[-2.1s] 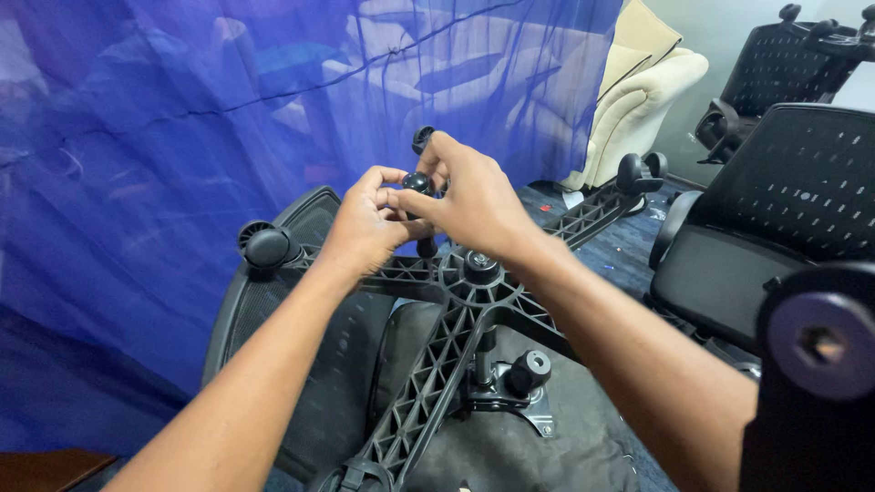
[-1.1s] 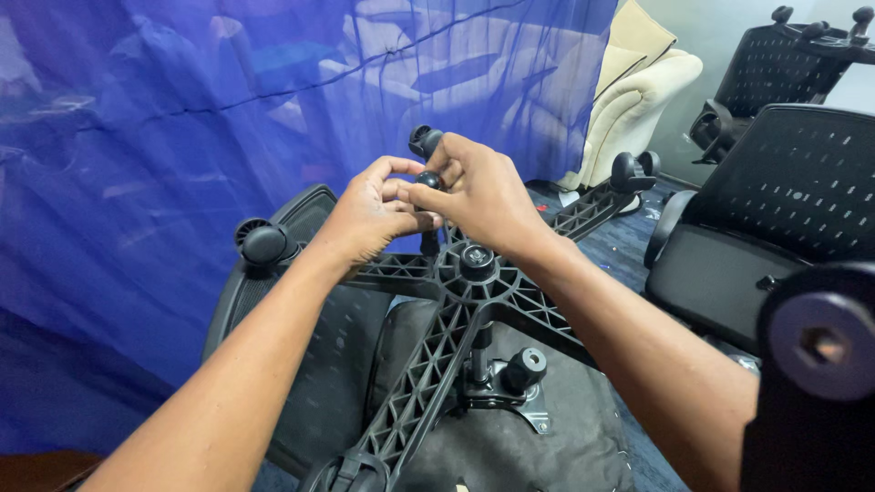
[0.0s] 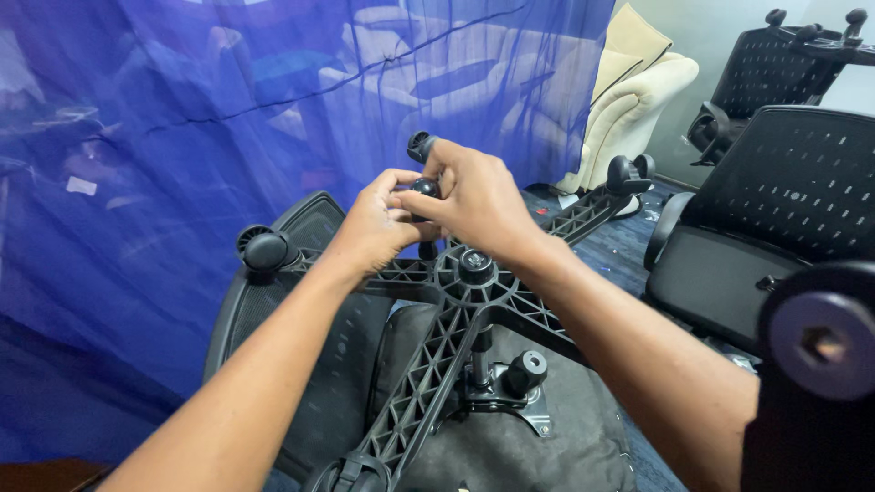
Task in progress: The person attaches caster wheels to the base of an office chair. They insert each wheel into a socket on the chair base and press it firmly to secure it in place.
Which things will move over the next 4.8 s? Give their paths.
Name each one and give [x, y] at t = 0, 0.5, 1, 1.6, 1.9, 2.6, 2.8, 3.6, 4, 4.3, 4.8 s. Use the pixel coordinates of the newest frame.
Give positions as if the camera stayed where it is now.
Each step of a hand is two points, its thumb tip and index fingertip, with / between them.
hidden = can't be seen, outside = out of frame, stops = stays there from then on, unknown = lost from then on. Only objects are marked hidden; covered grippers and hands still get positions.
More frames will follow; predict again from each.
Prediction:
black-handled screwdriver: [427, 225] [420, 223] [420, 224] [422, 226] [422, 224] [422, 232] [419, 236] [413, 225] [414, 231] [406, 230] [405, 237]
left hand: [437, 233]/[429, 188] [431, 229]/[416, 186] [431, 231]/[413, 174] [433, 232]/[417, 185] [422, 238]/[407, 191] [402, 214]/[406, 164] [418, 187]/[416, 169] [398, 196]/[424, 173] [402, 205]/[432, 161] [405, 208]/[406, 189] [388, 208]/[394, 190]
right hand: [402, 197]/[434, 185] [401, 199]/[413, 180] [405, 203]/[416, 181] [390, 198]/[426, 175] [416, 206]/[404, 184] [405, 204]/[415, 179] [404, 215]/[412, 211] [402, 242]/[411, 242] [395, 248]/[398, 247] [395, 252]/[417, 254] [407, 267]/[414, 269]

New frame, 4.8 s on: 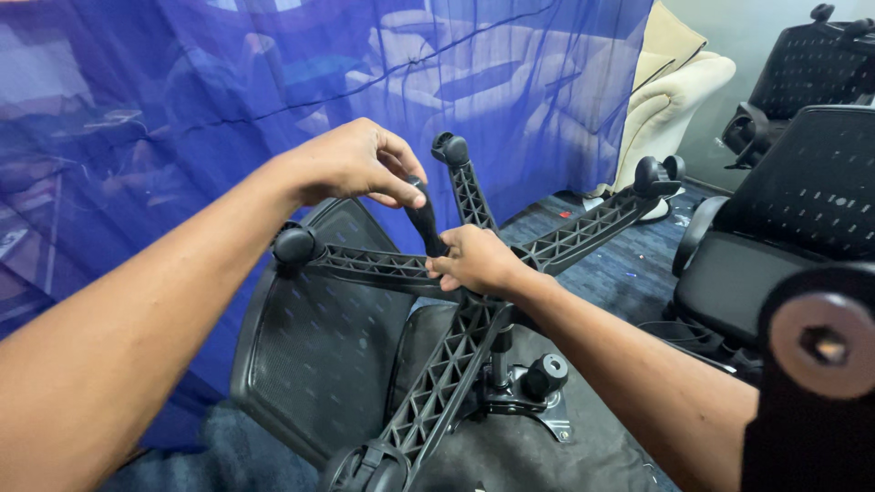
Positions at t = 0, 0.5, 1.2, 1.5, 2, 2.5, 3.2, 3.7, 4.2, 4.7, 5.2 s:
black-handled screwdriver: [429, 232] [431, 233] [436, 206] [441, 232] [443, 288] [493, 260] [517, 214] [524, 213] [532, 214] stops
left hand: [413, 202]/[419, 186] [417, 198]/[440, 176] [427, 160]/[443, 136] [467, 186]/[463, 183] [477, 229]/[473, 239] [480, 216]/[484, 217] [497, 266]/[501, 252] [510, 252]/[504, 240] [523, 253]/[508, 241] [535, 231]/[521, 227] [544, 232]/[529, 230]
right hand: [430, 262]/[437, 265] [428, 270]/[445, 272] [427, 228]/[436, 235] [432, 231]/[427, 242] [434, 283]/[426, 296] [489, 246]/[489, 242] [514, 197]/[547, 161] [519, 193]/[557, 155] [531, 178]/[550, 150] [532, 169]/[550, 153] [544, 149]/[545, 174]

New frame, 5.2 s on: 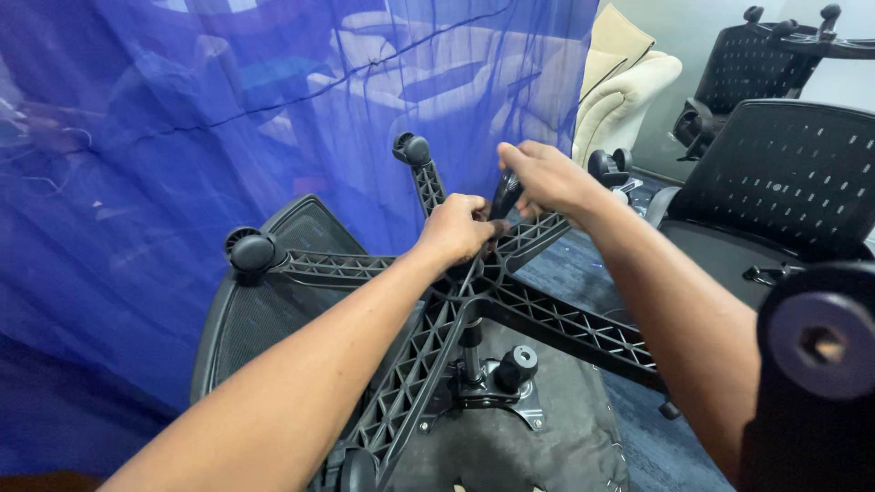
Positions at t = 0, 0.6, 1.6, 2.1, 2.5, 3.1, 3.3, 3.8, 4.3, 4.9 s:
black-handled screwdriver: [495, 216] [492, 228] [481, 218] [471, 243] [470, 252] [467, 251] [458, 252] [458, 257] [459, 259] [464, 261]
left hand: [505, 230]/[491, 228] [494, 229]/[498, 223] [485, 135]/[484, 139] [470, 248]/[470, 244] [482, 254]/[462, 232] [487, 250]/[466, 230] [470, 230]/[463, 227] [474, 233]/[458, 226] [476, 227]/[475, 229] [477, 233]/[474, 234]
right hand: [501, 148]/[504, 173] [513, 163]/[497, 174] [485, 139]/[505, 166] [482, 177]/[492, 199] [472, 191]/[499, 213] [474, 188]/[500, 202] [468, 192]/[461, 186] [467, 189]/[461, 193] [474, 192]/[465, 200] [475, 198]/[484, 212]

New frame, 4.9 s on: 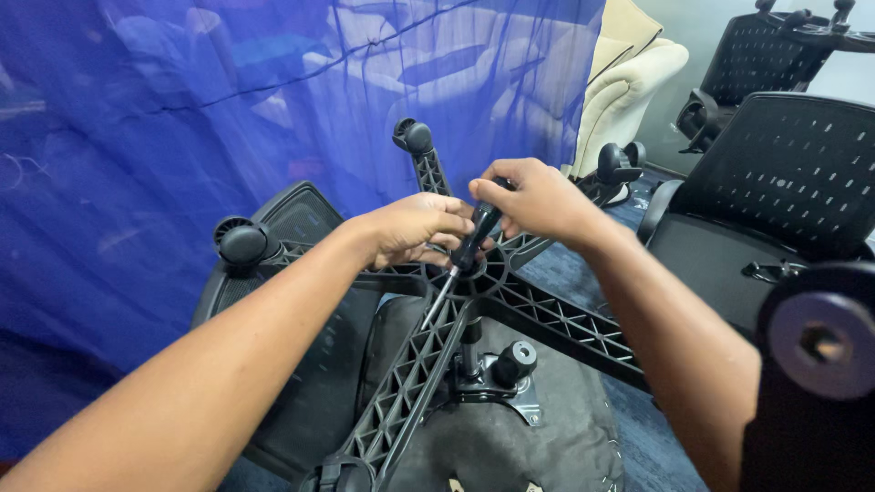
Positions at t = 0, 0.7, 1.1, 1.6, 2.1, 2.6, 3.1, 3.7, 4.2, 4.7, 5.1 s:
black-handled screwdriver: [465, 254] [464, 252] [459, 260] [449, 263] [445, 259] [439, 256] [436, 256] [458, 247] [442, 287] [416, 306] [413, 306]
left hand: [479, 226]/[476, 226] [479, 226]/[463, 214] [470, 228]/[475, 223] [461, 233]/[464, 224] [448, 235]/[457, 228] [441, 228]/[452, 229] [446, 237]/[454, 230] [470, 256]/[474, 229] [454, 294]/[451, 278] [419, 318]/[413, 302] [415, 311]/[413, 301]
right hand: [477, 189]/[486, 204] [466, 175]/[501, 199] [471, 174]/[462, 187] [468, 194]/[463, 206] [444, 194]/[443, 188] [440, 190]/[455, 194] [433, 193]/[425, 184] [458, 179]/[487, 201] [451, 208]/[458, 225] [427, 233]/[430, 244] [425, 232]/[425, 245]

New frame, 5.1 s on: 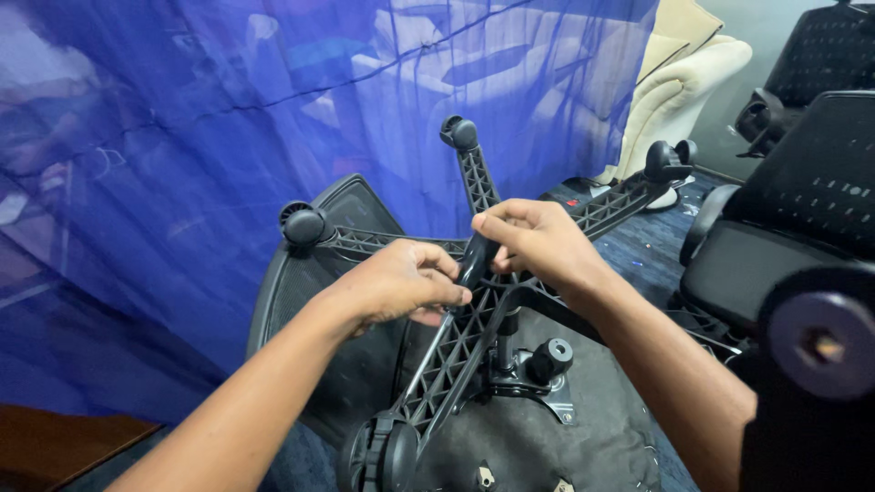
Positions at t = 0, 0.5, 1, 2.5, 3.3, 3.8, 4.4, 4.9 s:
black-handled screwdriver: [462, 290] [479, 283] [460, 218] [386, 207] [394, 205] [385, 207] [381, 204] [373, 202]
left hand: [464, 294]/[461, 286] [434, 220]/[429, 202] [448, 238]/[446, 203] [398, 222]/[390, 204] [399, 220]/[387, 194] [391, 219]/[372, 195] [393, 217]/[374, 194] [390, 216]/[365, 193]
right hand: [478, 220]/[475, 233] [503, 204]/[498, 209] [523, 181]/[523, 182] [408, 213]/[412, 191] [397, 192]/[427, 209] [383, 192]/[418, 203] [374, 199]/[396, 197] [372, 192]/[405, 187]

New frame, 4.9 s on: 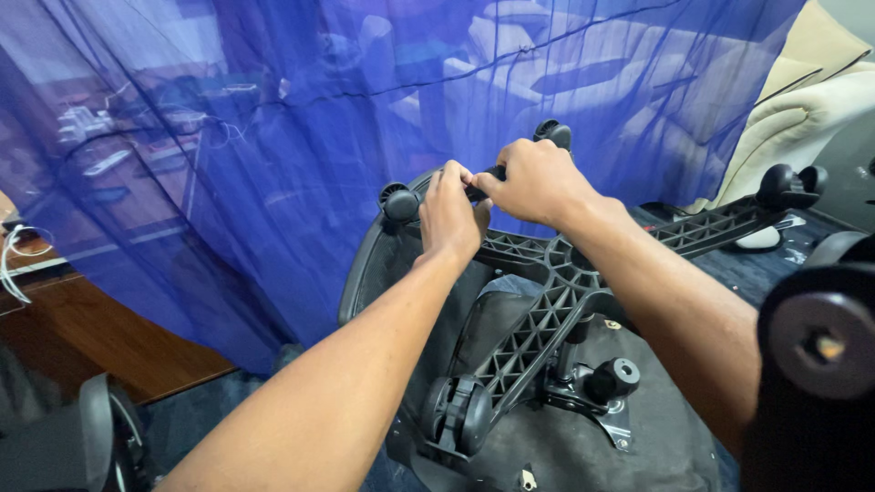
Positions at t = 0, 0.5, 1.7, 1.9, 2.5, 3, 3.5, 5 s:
black-handled screwdriver: [473, 191] [476, 196] [477, 208] [479, 208] [484, 208] [483, 209] [482, 196] [483, 201]
left hand: [486, 207]/[466, 182] [489, 211]/[472, 187] [483, 222]/[472, 190] [484, 223]/[473, 197] [488, 220]/[475, 195] [471, 218]/[474, 199] [487, 219]/[475, 191] [482, 224]/[468, 191]
right hand: [477, 181]/[506, 181] [478, 181]/[511, 200] [485, 185]/[508, 228] [492, 213]/[503, 211] [499, 213]/[512, 215] [501, 217]/[512, 204] [487, 205]/[504, 207] [472, 200]/[499, 204]

